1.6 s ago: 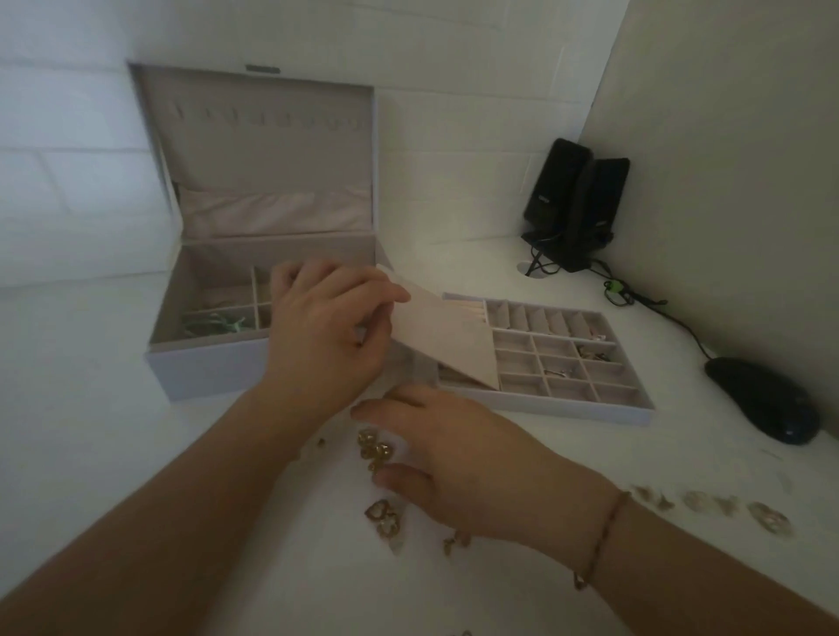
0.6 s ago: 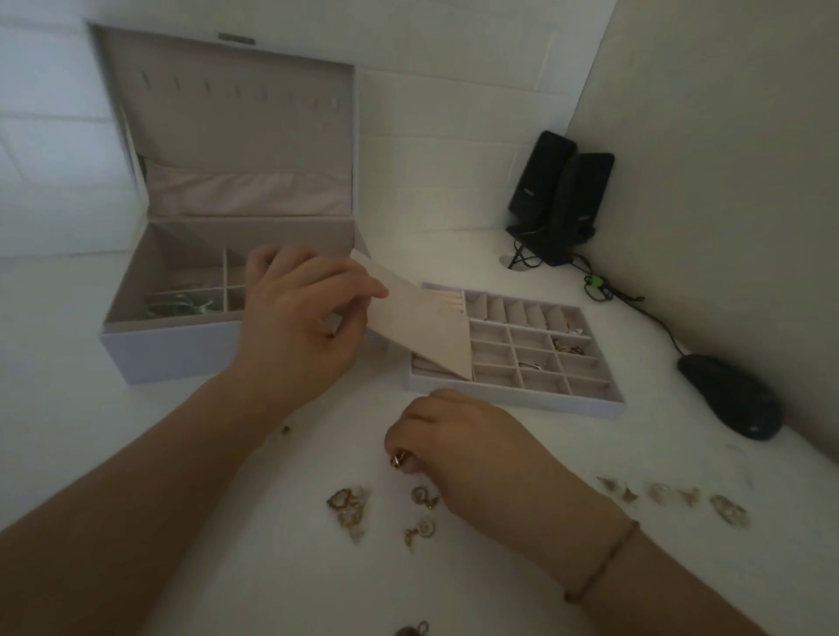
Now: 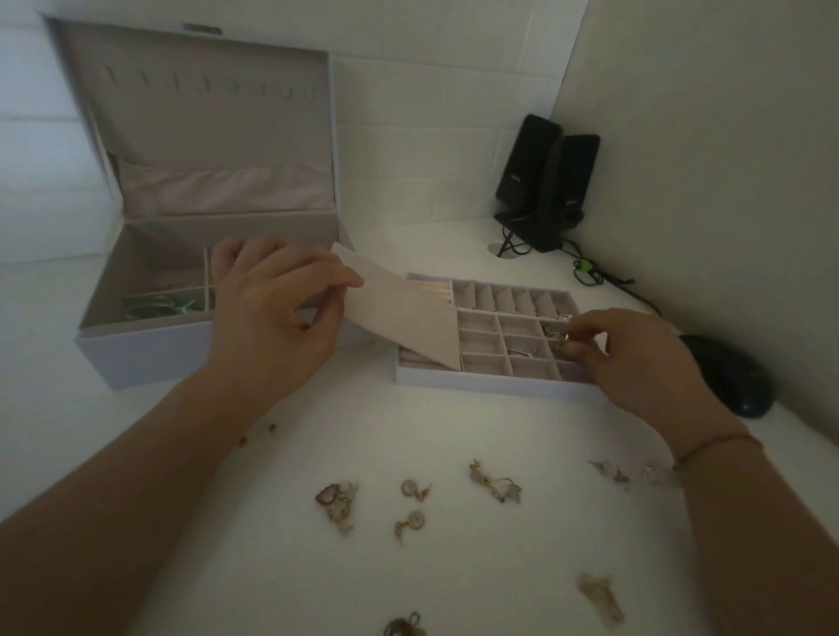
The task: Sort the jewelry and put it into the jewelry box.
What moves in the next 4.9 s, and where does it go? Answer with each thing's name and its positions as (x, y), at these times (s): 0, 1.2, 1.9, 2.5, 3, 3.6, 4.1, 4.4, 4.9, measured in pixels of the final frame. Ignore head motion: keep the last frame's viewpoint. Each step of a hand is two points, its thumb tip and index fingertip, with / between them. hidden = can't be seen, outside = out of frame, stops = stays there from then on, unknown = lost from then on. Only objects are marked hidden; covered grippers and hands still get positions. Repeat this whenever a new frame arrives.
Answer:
small round drop earrings: (413, 507) hidden hidden hidden (411, 466) (576, 368) (566, 376) stops
gold dangling earrings: (496, 483) (496, 483) (496, 483) (496, 483) (496, 483) (496, 483) (488, 477) (520, 389) (527, 361)
right hand: (571, 336)/(565, 329) (431, 525)/(400, 500) (398, 468)/(380, 461) (432, 464)/(386, 464) (432, 450)/(396, 466) (582, 360)/(571, 366) (480, 514)/(497, 486) (511, 388)/(513, 394) (541, 360)/(531, 358)

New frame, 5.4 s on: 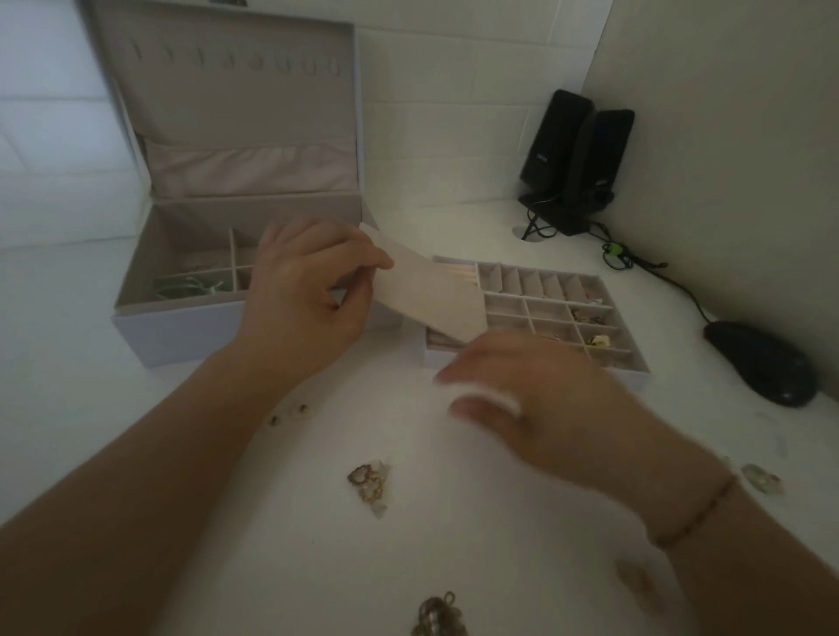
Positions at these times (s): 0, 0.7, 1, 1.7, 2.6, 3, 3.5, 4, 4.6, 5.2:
gold heart earrings: (368, 484) (502, 341) (506, 343) (498, 349) stops
tiny stud earrings: (288, 414) (288, 414) (288, 414) (288, 414) (480, 301) (541, 264) (505, 266) (496, 278) hidden hidden
dark bronze earrings: (438, 616) (438, 616) (438, 616) (438, 616) hidden hidden hidden hidden hidden (541, 305)
right hand: (454, 395)/(436, 373) (500, 333)/(487, 328) (510, 331)/(497, 329) (505, 348)/(489, 341) (404, 470)/(365, 483) (539, 265)/(536, 263) (499, 261)/(496, 254) (490, 276)/(485, 272) (436, 599)/(409, 621) (536, 314)/(528, 307)

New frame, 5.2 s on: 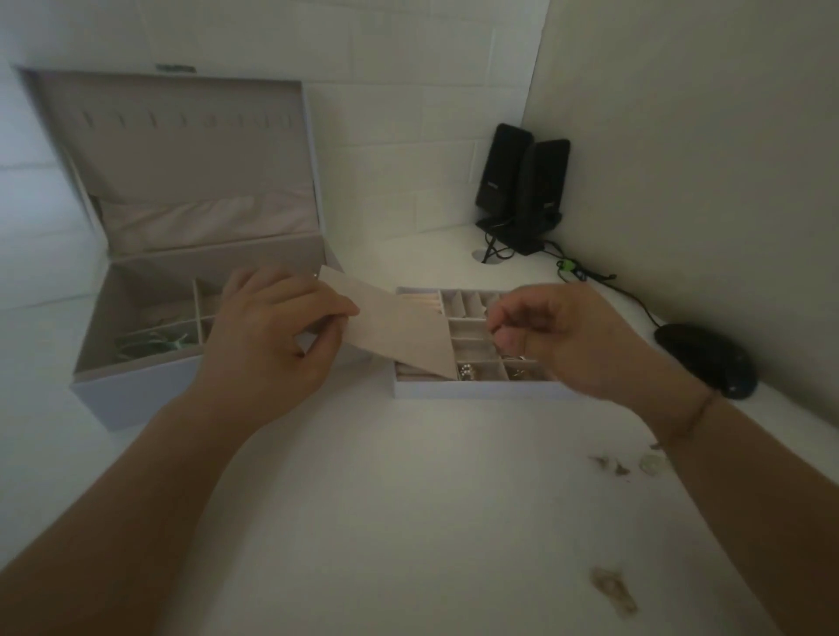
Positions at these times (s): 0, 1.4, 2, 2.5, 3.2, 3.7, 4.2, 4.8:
dark bronze earrings: (497, 330) (466, 354) stops
small star earrings: (610, 466) (566, 347) (470, 293) hidden hidden hidden hidden hidden
pale round earrings: (654, 464) (654, 464) (654, 464) (654, 464) (524, 346) (457, 286) (451, 308) (451, 308)
gold hoop earrings: (717, 472) (717, 472) (717, 472) (717, 472) (717, 472) (717, 472) (717, 472) (698, 455)
left hand: (333, 310)/(347, 310) (334, 314)/(345, 313) (333, 312)/(346, 313) (341, 312)/(350, 312) (341, 312)/(350, 314) (339, 315)/(352, 316) (345, 317)/(355, 316) (356, 312)/(355, 315)
right hand: (494, 339)/(485, 334) (568, 350)/(559, 349) (467, 285)/(468, 295) (630, 379)/(612, 369) (612, 436)/(611, 441) (437, 286)/(445, 288) (628, 309)/(619, 310) (715, 477)/(706, 482)

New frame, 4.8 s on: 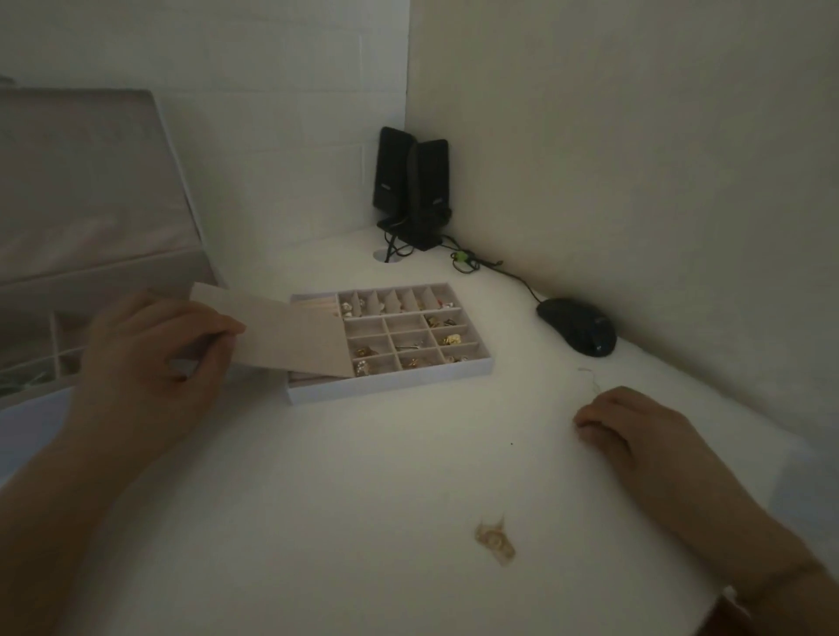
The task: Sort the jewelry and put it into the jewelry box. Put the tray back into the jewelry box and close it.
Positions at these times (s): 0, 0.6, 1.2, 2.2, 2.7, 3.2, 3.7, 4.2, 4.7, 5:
beige tray cover flap: (283, 332) (277, 332) (275, 331) (280, 335) (279, 333) (278, 331) (271, 309) (425, 333) stops
gold hoop earrings: (564, 407) (553, 397) (541, 405) (359, 332) (359, 332) (359, 332) (359, 332) hidden hidden hidden
long pale gold earrings: (496, 540) (496, 540) (496, 540) (496, 540) (491, 512) (413, 310) hidden hidden hidden hidden
left hand: (227, 324)/(233, 327) (219, 329)/(229, 330) (219, 332)/(230, 329) (219, 333)/(230, 330) (220, 327)/(231, 327) (220, 328)/(230, 326) (222, 312)/(205, 261) (403, 342)/(393, 299) (422, 354)/(414, 310) (422, 357)/(417, 312)
right hand: (580, 426)/(578, 432) (550, 385)/(545, 385) (537, 412)/(543, 416) (479, 595)/(441, 535) (502, 503)/(489, 514) (416, 309)/(413, 304) (477, 270)/(464, 263) (459, 284)/(450, 280) (461, 299)/(454, 296) (460, 310)/(452, 303)

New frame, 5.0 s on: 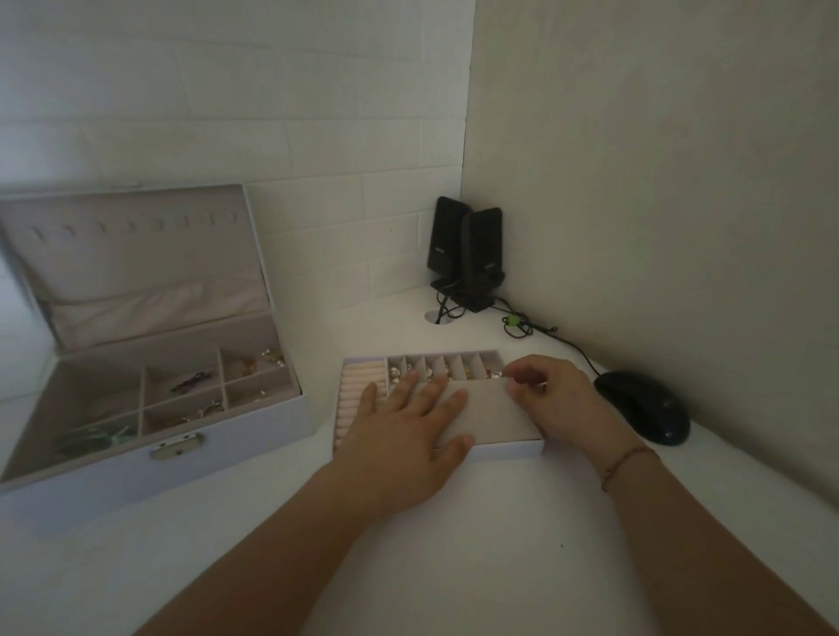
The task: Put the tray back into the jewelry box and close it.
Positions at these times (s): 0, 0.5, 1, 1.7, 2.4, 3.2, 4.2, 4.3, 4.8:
white jewelry box with hinged lid: (157, 351) (157, 351) (157, 351) (157, 351) (157, 351) (157, 351) (168, 400) (162, 400) (166, 375)
jewelry tray with compartments: (434, 409) (434, 409) (431, 406) (243, 349) (157, 379) (136, 392) hidden hidden hidden
beige tray cover flap: (472, 413) (472, 413) (451, 415) (260, 348) (175, 375) (170, 391) hidden hidden hidden
pale round earrings: (395, 371) (395, 371) (395, 373) (187, 315) (105, 358) (73, 373) hidden hidden hidden
left hand: (465, 433)/(463, 383) (479, 423)/(480, 387) (394, 462)/(352, 406) (149, 411)/(126, 393) (62, 446)/(72, 425) outside outside outside (81, 439)/outside
right hand: (508, 382)/(500, 374) (499, 396)/(499, 381) (479, 458)/(499, 384) (311, 382)/(337, 319) (228, 395)/(256, 350) (262, 196)/(273, 229) (248, 368)/(239, 344) (220, 394)/(238, 347) (276, 384)/(293, 385)

